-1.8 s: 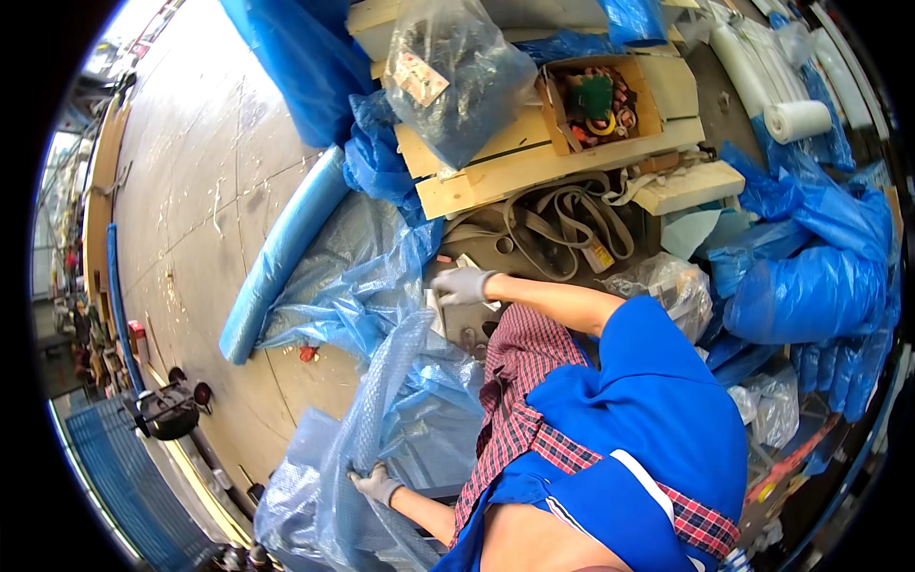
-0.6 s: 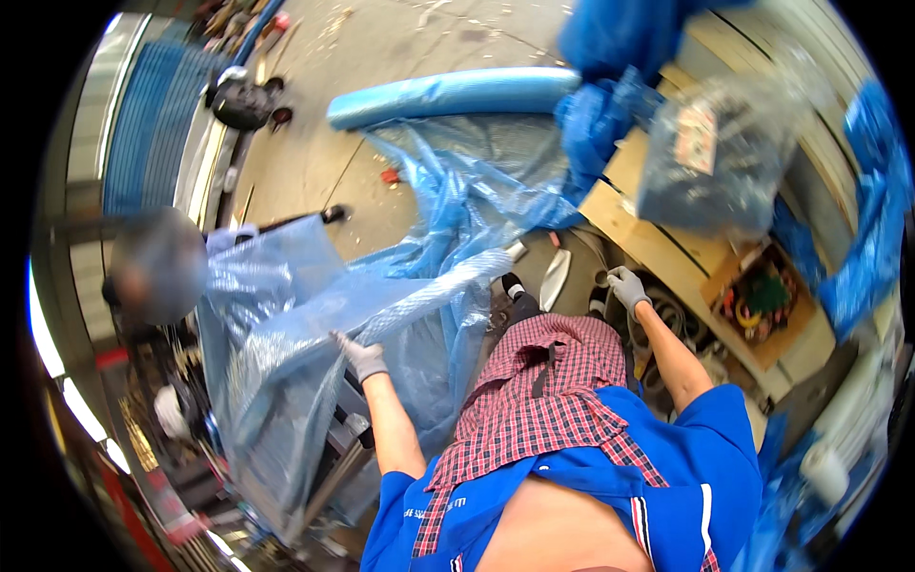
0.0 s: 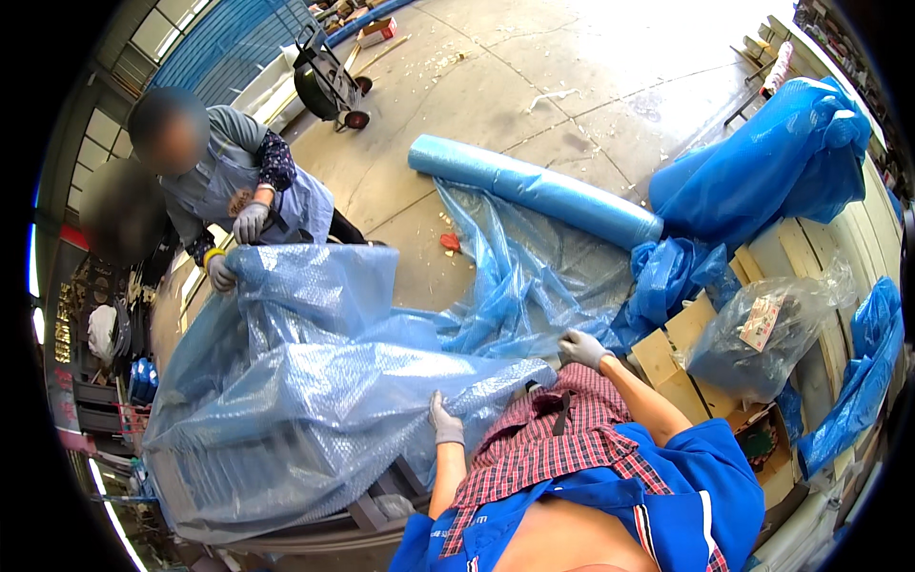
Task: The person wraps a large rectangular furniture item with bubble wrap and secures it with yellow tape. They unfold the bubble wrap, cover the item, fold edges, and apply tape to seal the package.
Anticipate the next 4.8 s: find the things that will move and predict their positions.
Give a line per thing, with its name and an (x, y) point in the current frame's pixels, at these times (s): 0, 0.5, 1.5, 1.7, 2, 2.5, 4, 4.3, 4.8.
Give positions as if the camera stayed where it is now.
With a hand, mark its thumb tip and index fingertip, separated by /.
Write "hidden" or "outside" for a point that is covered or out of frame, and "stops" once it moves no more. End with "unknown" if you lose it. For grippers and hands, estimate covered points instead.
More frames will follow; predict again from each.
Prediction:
large translucent blue bubble wrap sheet: (300, 400) (294, 363) (401, 206) (402, 166) (364, 46) (364, 46) (299, 381) (242, 367) (201, 347)
left hand: (438, 394)/(435, 389) (398, 361)/(405, 363) (463, 226)/(466, 229) (473, 199)/(477, 201) (482, 112)/(483, 116) (544, 174)/(549, 176) (486, 425)/(489, 443) (401, 460)/(406, 481) (427, 442)/(416, 436)
right hand: (561, 343)/(563, 339) (591, 310)/(596, 311) (578, 176)/(579, 182) (599, 174)/(602, 182) (607, 129)/(605, 136) (553, 78)/(553, 79) (327, 265)/(320, 254) (335, 275)/(336, 281) (327, 251)/(336, 274)

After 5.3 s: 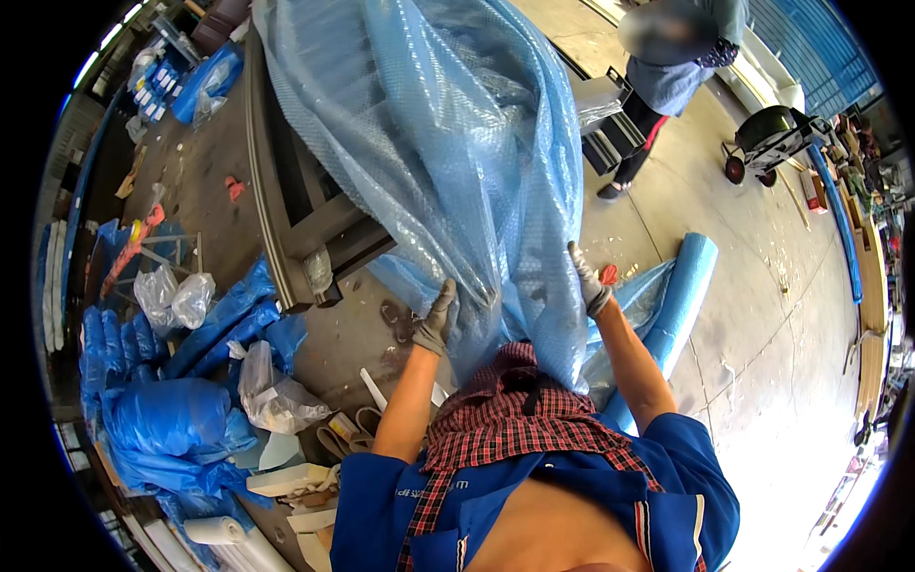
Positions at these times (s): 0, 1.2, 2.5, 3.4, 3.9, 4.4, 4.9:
large translucent blue bubble wrap sheet: (457, 157) (489, 204) (407, 82) (399, 50) (398, 44) (382, 33) (388, 35)
left hand: (450, 286)/(472, 278) (443, 298)/(425, 275) (517, 332)/(520, 322) stops
right hand: (574, 245)/(539, 256) (553, 369)/(540, 353) (501, 352)/(507, 322) (512, 355)/(502, 349) (508, 370)/(506, 349) (504, 368)/(502, 343) (508, 366)/(503, 352)

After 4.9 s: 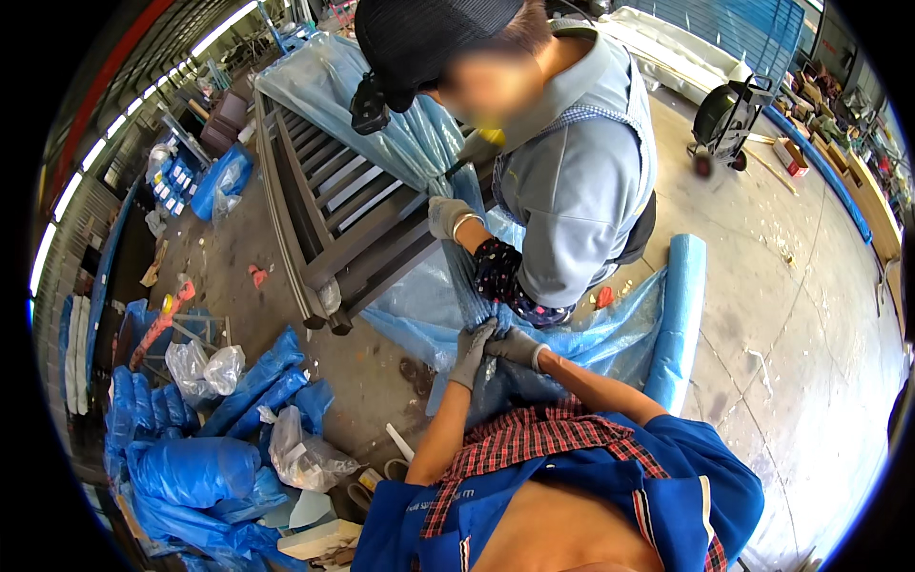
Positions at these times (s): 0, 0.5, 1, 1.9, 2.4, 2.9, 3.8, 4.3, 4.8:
large translucent blue bubble wrap sheet: (357, 122) (364, 139) stops
left hand: (491, 326)/(494, 319) (498, 337)/(502, 331) (495, 340)/(499, 333) (559, 339)/(563, 337) (575, 351)/(580, 348) (544, 380)/(547, 376) (552, 425)/(549, 414) (441, 433)/(438, 426) (366, 446)/(364, 443)
right hand: (488, 353)/(483, 344) (494, 359)/(489, 349) (490, 357)/(488, 345) (506, 338)/(507, 335) (528, 378)/(529, 377) (571, 404)/(569, 404) (649, 447)/(640, 454) (513, 424)/(522, 422) (379, 333)/(380, 325)

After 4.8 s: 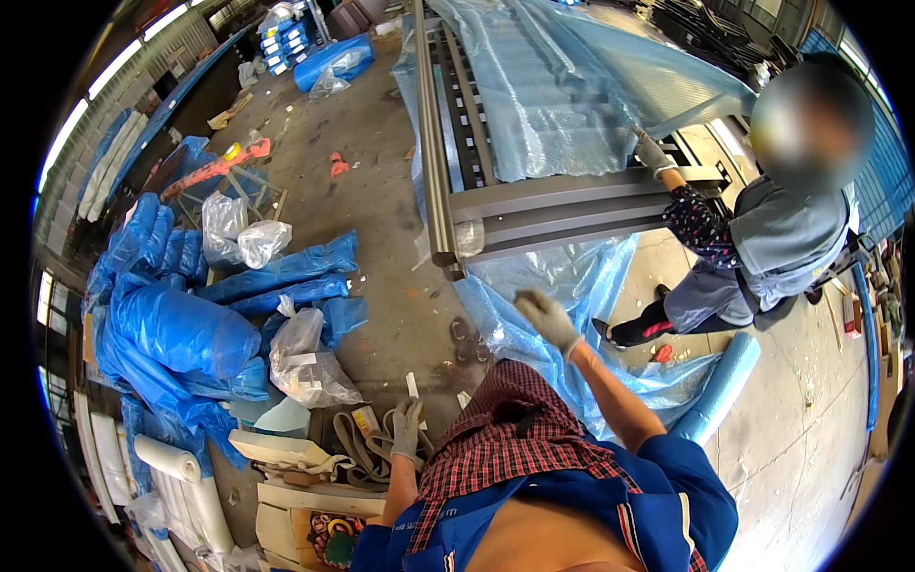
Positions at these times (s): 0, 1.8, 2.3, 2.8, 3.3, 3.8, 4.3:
large translucent blue bubble wrap sheet: (572, 86) (499, 83) (515, 99) (593, 131) (593, 131) (593, 131) (441, 13)
left hand: (421, 404)/(416, 399) (384, 75)/(393, 83) (427, 144)/(431, 149) (399, 179)/(405, 183) (348, 135)/(350, 137) (327, 110)/(329, 111) (314, 120)/(313, 120)
right hand: (521, 303)/(520, 294) (476, 151)/(478, 146) (483, 148)/(492, 146) (372, 85)/(379, 80) (358, 68)/(364, 67) (381, 40)/(379, 44) (424, 37)/(423, 37)

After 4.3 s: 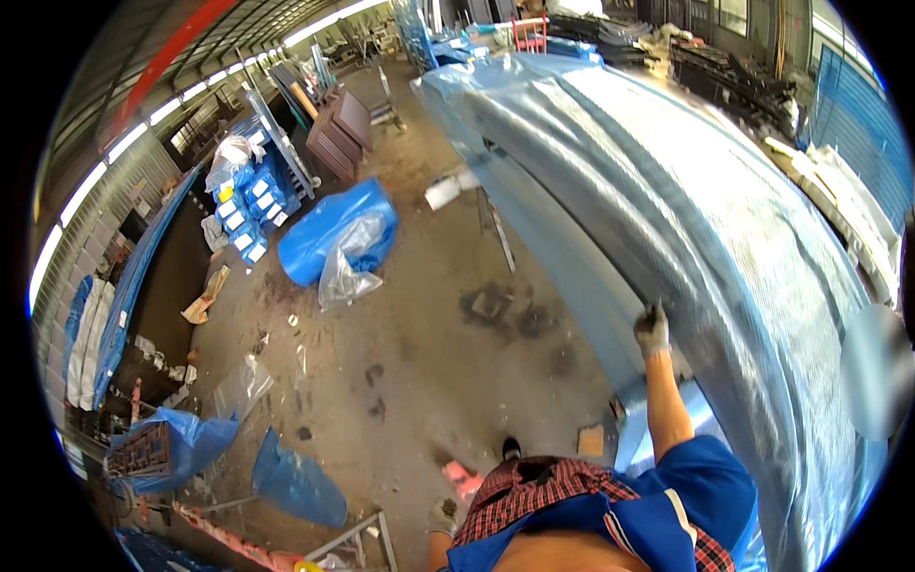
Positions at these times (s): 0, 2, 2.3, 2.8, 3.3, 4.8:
large translucent blue bubble wrap sheet: (686, 243) (569, 135) (615, 178) (646, 210) (753, 316) (753, 316)
left hand: (440, 494)/(442, 500) (488, 158)/(486, 153) (480, 196)/(482, 198) (534, 228)/(538, 229) (655, 308)/(682, 288) (774, 474)/(808, 447)
right hand: (656, 306)/(653, 308) (648, 254)/(646, 250) (616, 317)/(616, 313) (469, 439)/(468, 437) (439, 458)/(440, 454) outside

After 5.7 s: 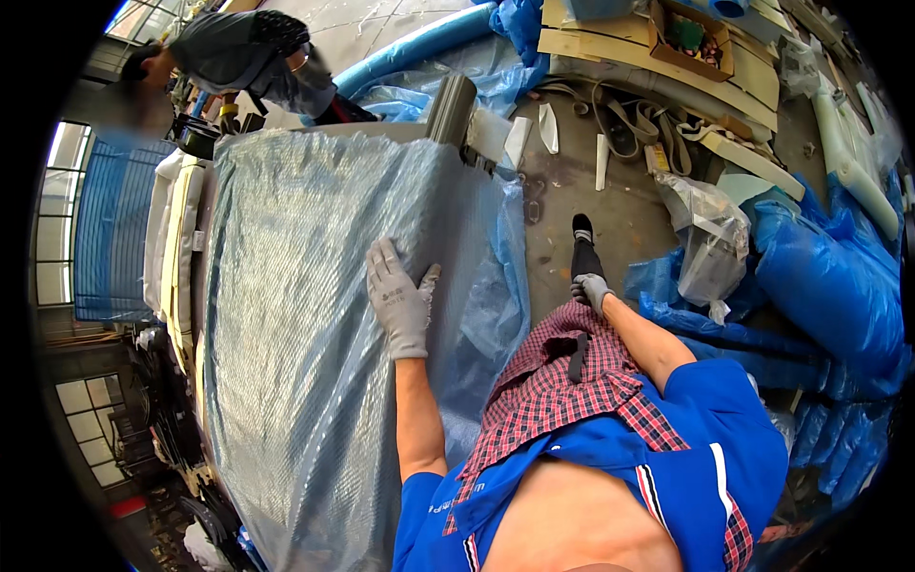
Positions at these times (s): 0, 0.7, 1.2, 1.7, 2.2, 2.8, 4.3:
crumpled blue bubble wrap sheet: (486, 307) (486, 307) (486, 307) (423, 262) (431, 203) (437, 63) (425, 85)
left hand: (434, 271)/(383, 243) (446, 233)/(389, 205) (440, 188)/(402, 177) (427, 178)/(392, 165) (432, 233)/(390, 218) (438, 225)/(390, 222) (539, 261)/(538, 263)
right hand: (573, 280)/(581, 281) (573, 158)/(573, 162) (514, 194)/(523, 197) (500, 209)/(506, 209) (528, 134)/(520, 134) (443, 36)/(435, 44) (292, 44)/(273, 49)

